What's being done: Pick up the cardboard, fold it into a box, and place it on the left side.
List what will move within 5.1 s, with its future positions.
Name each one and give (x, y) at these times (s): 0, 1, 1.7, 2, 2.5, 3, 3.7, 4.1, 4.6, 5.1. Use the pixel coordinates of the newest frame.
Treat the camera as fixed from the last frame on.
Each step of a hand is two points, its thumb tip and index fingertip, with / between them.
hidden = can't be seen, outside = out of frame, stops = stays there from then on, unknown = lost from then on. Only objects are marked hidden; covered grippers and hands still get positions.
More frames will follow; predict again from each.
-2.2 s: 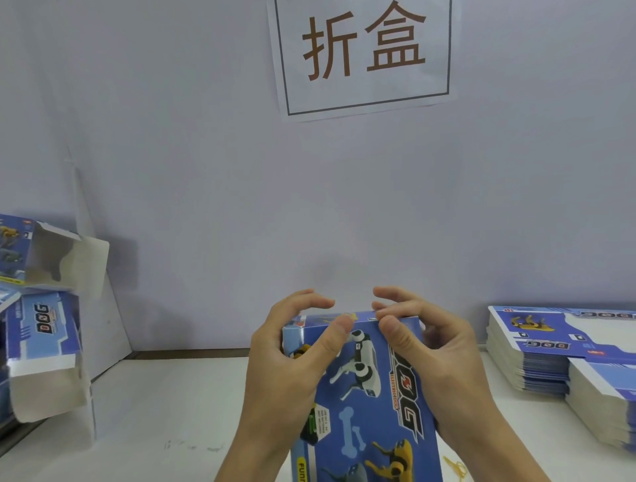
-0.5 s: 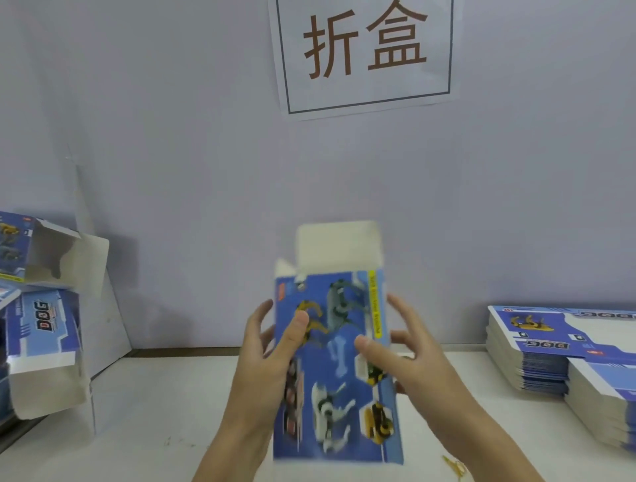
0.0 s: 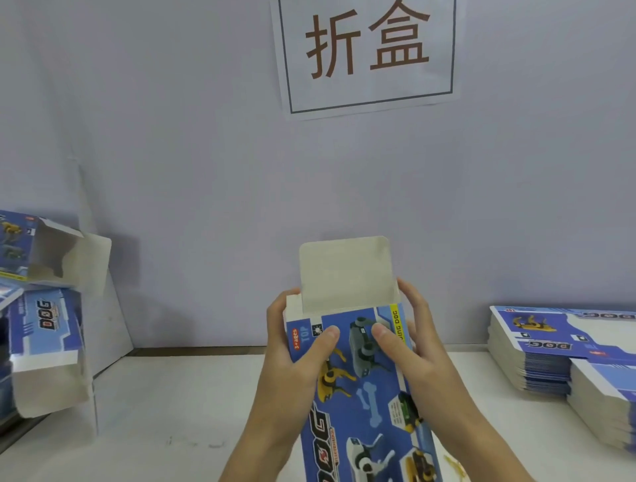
blue cardboard robot dog toy box: (366, 405) (356, 429) (336, 384) (336, 384) (331, 414) (321, 412) (342, 417) (348, 411) (352, 419) (362, 434)
left hand: (333, 329)/(313, 301) (350, 324)/(310, 293) (387, 359)/(367, 296) (381, 356)/(364, 290) (373, 365)/(372, 282) (389, 377)/(387, 294) (288, 304)/(282, 268) (300, 302)/(275, 282) (278, 294)/(294, 329) (300, 312)/(288, 279)
right hand: (376, 326)/(389, 275) (384, 311)/(392, 295) (412, 332)/(407, 349) (408, 340)/(429, 375) (392, 332)/(397, 351) (406, 352)/(425, 373) (378, 328)/(358, 283) (367, 308)/(360, 278) (379, 315)/(357, 302) (379, 322)/(379, 295)

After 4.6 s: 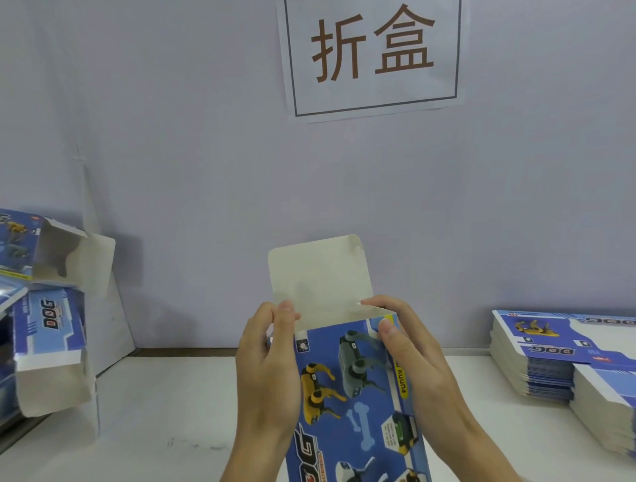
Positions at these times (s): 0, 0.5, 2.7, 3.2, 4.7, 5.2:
blue cardboard robot dog toy box: (356, 422) (365, 437) (367, 443) (372, 453) (373, 422) (319, 350)
left hand: (282, 297)/(299, 331) (304, 315)/(293, 281) (315, 362)/(330, 354) (350, 360)/(346, 334) (335, 427)/(342, 357) (278, 318)/(298, 333)
right hand: (384, 319)/(361, 305) (383, 325)/(383, 298) (380, 345)/(364, 354) (376, 352)/(368, 338) (466, 328)/(450, 323) (358, 340)/(358, 312)

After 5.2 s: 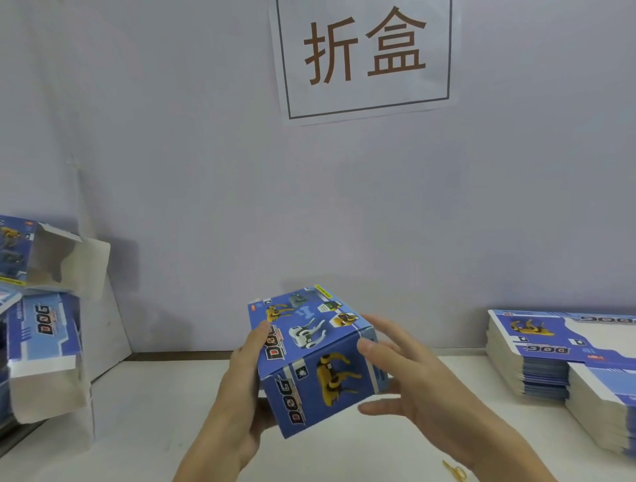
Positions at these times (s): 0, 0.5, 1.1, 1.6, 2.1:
blue cardboard robot dog toy box: (313, 353) (330, 332) (364, 311) (289, 301) (191, 182)
left hand: (272, 321)/(293, 336) (307, 335)/(283, 317) (328, 369)/(299, 310) (213, 321)/(246, 302) (126, 272)/(188, 256)
right hand: (351, 342)/(351, 314) (380, 327)/(366, 311) (373, 336)/(382, 306) (381, 352)/(365, 350) (376, 407)/(365, 402)

